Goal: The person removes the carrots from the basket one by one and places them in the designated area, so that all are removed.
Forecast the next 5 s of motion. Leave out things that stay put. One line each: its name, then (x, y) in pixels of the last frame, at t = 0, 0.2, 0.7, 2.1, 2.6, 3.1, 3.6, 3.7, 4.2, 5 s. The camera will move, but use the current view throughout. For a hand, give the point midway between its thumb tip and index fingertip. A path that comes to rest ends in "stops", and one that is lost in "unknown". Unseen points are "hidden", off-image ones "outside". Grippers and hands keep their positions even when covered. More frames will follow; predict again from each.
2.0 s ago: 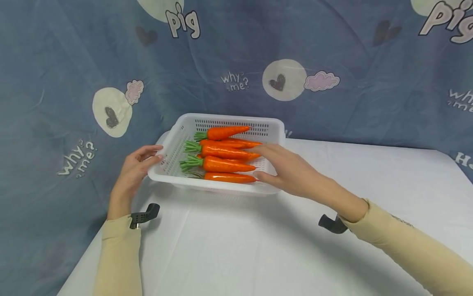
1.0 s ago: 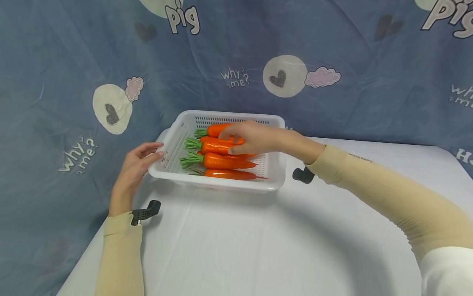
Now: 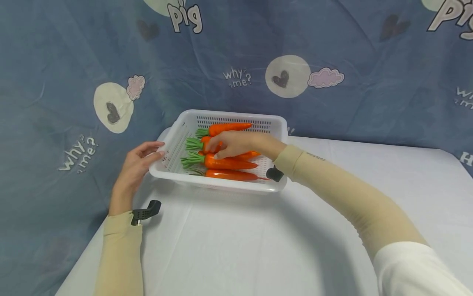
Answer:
orange carrot with green top: (225, 164) (225, 164) (224, 163) (220, 160) (222, 156) (231, 152) (244, 148) (247, 148) (260, 147) (282, 150)
right hand: (205, 155) (205, 157) (206, 160) (203, 159) (205, 152) (211, 146) (223, 142) (225, 141) (241, 139) (267, 138)

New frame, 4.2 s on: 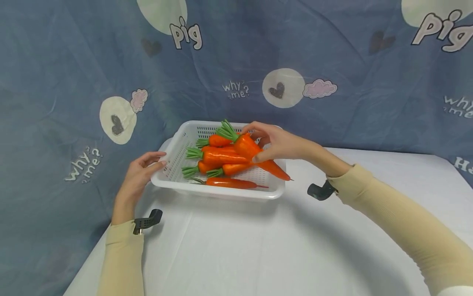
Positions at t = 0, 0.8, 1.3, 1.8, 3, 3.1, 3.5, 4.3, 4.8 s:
orange carrot with green top: (258, 155) (280, 157) (295, 154) (307, 159) (308, 177) (308, 178) (306, 177) (305, 179) (301, 179)
right hand: (240, 148) (265, 147) (283, 142) (297, 146) (296, 164) (296, 165) (295, 166) stops

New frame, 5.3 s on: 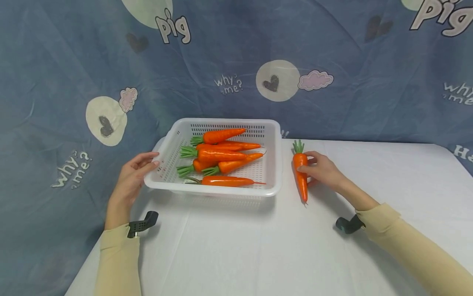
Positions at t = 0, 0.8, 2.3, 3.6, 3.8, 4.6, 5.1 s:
right hand: (293, 161) (297, 161) (270, 156) (226, 156) (221, 154) (203, 142) (196, 145)

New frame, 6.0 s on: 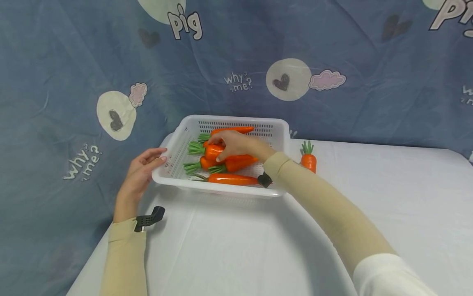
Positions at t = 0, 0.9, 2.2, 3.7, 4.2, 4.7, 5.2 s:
large orange carrot with green top: (228, 153) (228, 152) (227, 139) (238, 127) (247, 131) (255, 132) (264, 136)
right hand: (205, 154) (204, 153) (204, 136) (219, 119) (229, 119) (239, 120) (248, 121)

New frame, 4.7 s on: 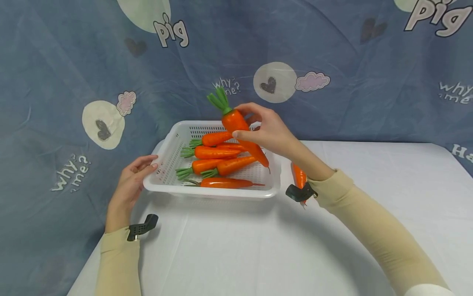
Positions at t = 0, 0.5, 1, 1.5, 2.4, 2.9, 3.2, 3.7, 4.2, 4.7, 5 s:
large orange carrot with green top: (243, 134) (252, 137) (262, 140) (273, 143) (290, 149) (300, 152) (305, 155) (311, 159) (317, 165) (320, 170) (321, 173)
right hand: (227, 123) (237, 125) (248, 126) (259, 128) (277, 133) (287, 136) (292, 138) (300, 142) (309, 148) (311, 154) (311, 157)

